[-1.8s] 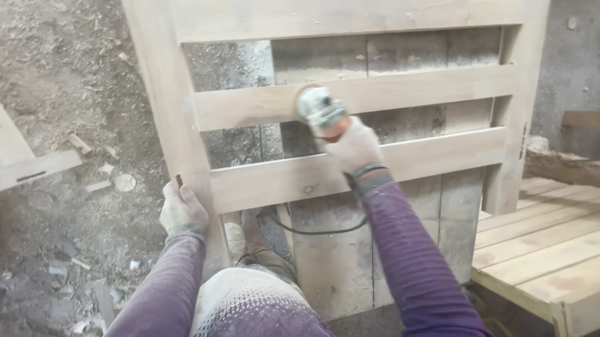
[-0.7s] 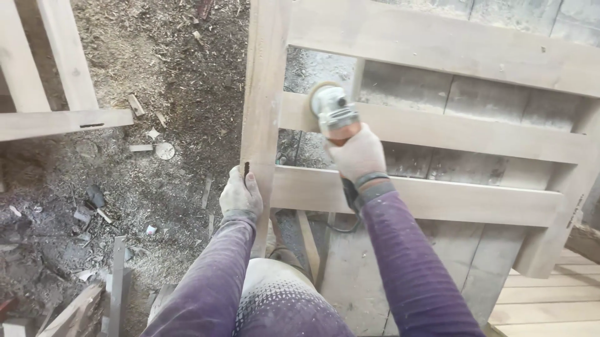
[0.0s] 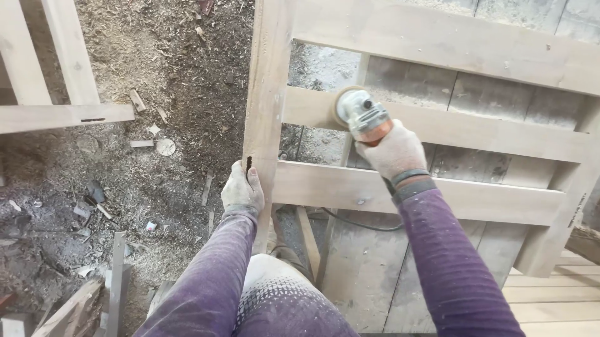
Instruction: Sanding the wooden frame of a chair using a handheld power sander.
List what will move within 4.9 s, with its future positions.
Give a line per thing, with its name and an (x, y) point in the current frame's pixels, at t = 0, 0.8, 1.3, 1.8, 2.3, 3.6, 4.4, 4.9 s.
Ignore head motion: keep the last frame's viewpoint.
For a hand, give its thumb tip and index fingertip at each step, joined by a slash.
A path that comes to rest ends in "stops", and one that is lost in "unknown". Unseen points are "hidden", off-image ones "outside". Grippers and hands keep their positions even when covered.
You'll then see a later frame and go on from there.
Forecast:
orange and silver corded power sander: (371, 129) (410, 134) (336, 140) (458, 151) (526, 162) (596, 167) (500, 137) (496, 164)
left hand: (251, 169)/(241, 162) (250, 167)/(239, 161) (248, 170)/(237, 161) (298, 135)/(281, 100) (370, 90)/(352, 75) (366, 87)/(349, 75) (369, 87)/(350, 76) (370, 87)/(353, 78)
right hand: (356, 141)/(378, 135) (388, 140)/(406, 135) (330, 152)/(352, 143) (439, 162)/(458, 157) (511, 162)/(525, 160) (582, 161)/(592, 170) (484, 143)/(495, 140) (486, 166)/(497, 170)

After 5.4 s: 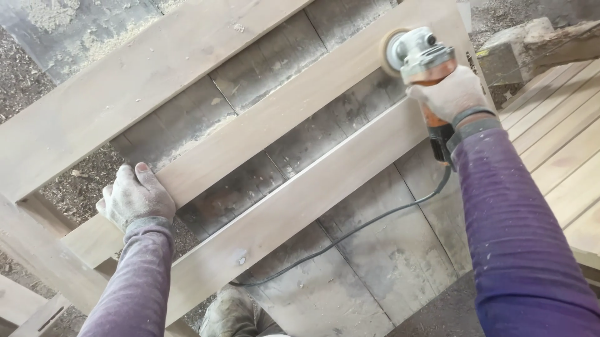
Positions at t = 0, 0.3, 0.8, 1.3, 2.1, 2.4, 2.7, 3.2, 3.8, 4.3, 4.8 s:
orange and silver corded power sander: (431, 73) (474, 45) (416, 71) (344, 116) (202, 210) (265, 171) (323, 141) (372, 112) (234, 193) (260, 155) (316, 120)
left hand: (142, 165)/(133, 168) (143, 165)/(132, 168) (141, 165)/(135, 170) (142, 165)/(134, 169) (94, 222)/(71, 208) (96, 221)/(80, 209) stops
right hand: (414, 91)/(434, 77) (452, 61)/(481, 53) (401, 87)/(416, 75) (326, 135)/(345, 117) (204, 227)/(224, 202) (254, 192)/(278, 169) (305, 161)/(329, 147) (349, 124)/(369, 110) (224, 215)/(244, 189) (256, 178)/(274, 154) (302, 145)/(323, 124)

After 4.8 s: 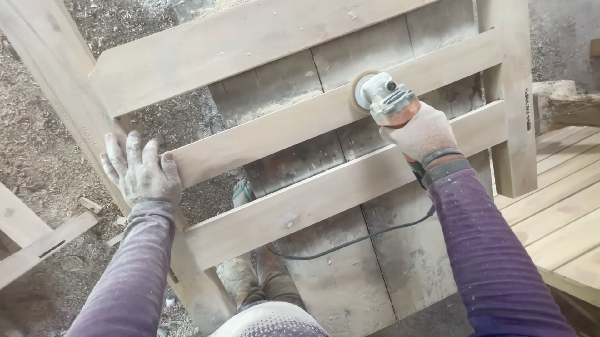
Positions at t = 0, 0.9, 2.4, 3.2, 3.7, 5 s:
orange and silver corded power sander: (397, 110) (439, 82) (427, 116) (243, 169) (137, 119) (197, 98)
left hand: (168, 154)/(156, 142) (169, 156)/(154, 148) (171, 151)/(154, 141) (125, 163)/(83, 153) (122, 170)/(124, 170) (121, 171)/(123, 170)
right hand: (380, 130)/(400, 116) (420, 91)/(439, 85) (408, 126)/(429, 116) (233, 189)/(256, 167) (128, 143)/(158, 116) (191, 125)/(213, 96)

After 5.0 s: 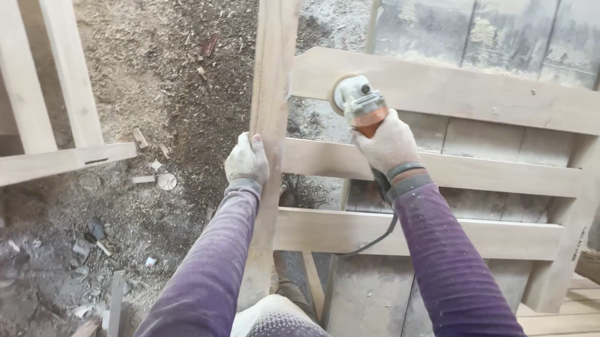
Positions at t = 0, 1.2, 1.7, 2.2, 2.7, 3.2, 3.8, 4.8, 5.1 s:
orange and silver corded power sander: (368, 115) (418, 123) (365, 218) outside (312, 184) (316, 107) (323, 103) (484, 109) (501, 115)
left hand: (257, 135)/(250, 134) (259, 131)/(251, 131) (246, 136)/(241, 132) (99, 154)/(95, 153) (259, 239)/(284, 174) (306, 149)/(319, 147) (327, 164)/(329, 148) (464, 164)/(459, 133) (468, 158)/(455, 129)
right hand: (353, 132)/(378, 119) (398, 125)/(416, 123) (336, 228)/(363, 224) outside (298, 177)/(314, 182) (294, 92)/(325, 107) (310, 98)/(339, 107) (470, 99)/(485, 120) (491, 97)/(489, 124)

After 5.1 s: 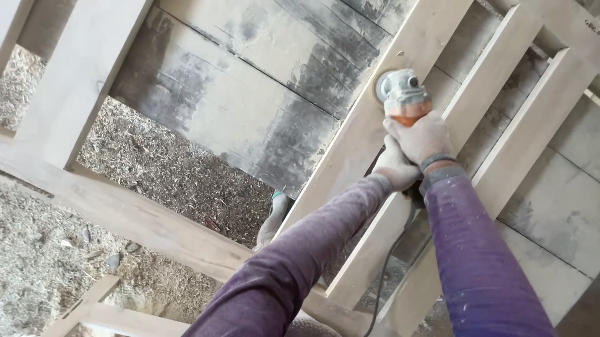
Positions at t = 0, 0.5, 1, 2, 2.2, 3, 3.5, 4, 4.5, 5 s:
orange and silver corded power sander: (409, 109) (346, 202) (311, 264) (403, 131) (396, 137) (308, 265) (357, 227) (414, 155) (378, 187) (339, 231)
left hand: (434, 170)/(395, 142) (387, 238)/(360, 209) (343, 266)/(353, 253) (446, 180)/(400, 159) (439, 190)/(392, 171) (338, 269)/(347, 258) (409, 258)/(408, 254) (457, 207)/(433, 185) (426, 235)/(390, 206) (390, 255)/(389, 245)
right hand: (386, 124)/(410, 125) (330, 220)/(358, 203) (309, 298)/(318, 269) (383, 157)/(409, 140) (381, 157)/(405, 146) (307, 297)/(320, 269) (350, 253)/(371, 237) (397, 177)/(418, 162) (366, 206)/(384, 193) (343, 254)/(358, 229)

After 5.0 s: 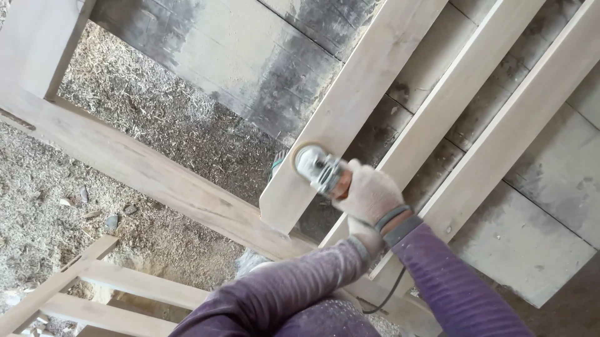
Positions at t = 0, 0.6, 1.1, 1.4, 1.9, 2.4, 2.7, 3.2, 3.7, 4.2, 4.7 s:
orange and silver corded power sander: (334, 181) (385, 93) (314, 181) (302, 217) (338, 176) (330, 193) (371, 123) outside outside outside outside
left hand: (386, 209)/(386, 200) (431, 145)/(387, 128) (357, 203)/(358, 188) (342, 224)/(354, 212) (377, 206)/(382, 199) (388, 236)/(389, 226) (422, 168)/(398, 150) (517, 21)/(470, 17) outside outside outside
right hand: (336, 199)/(353, 174) (366, 114)/(395, 98) (306, 202)/(327, 183) (298, 241)/(310, 219) (324, 200)/(349, 184) (328, 218)/(344, 198) (359, 141)/(387, 127) outside outside outside outside

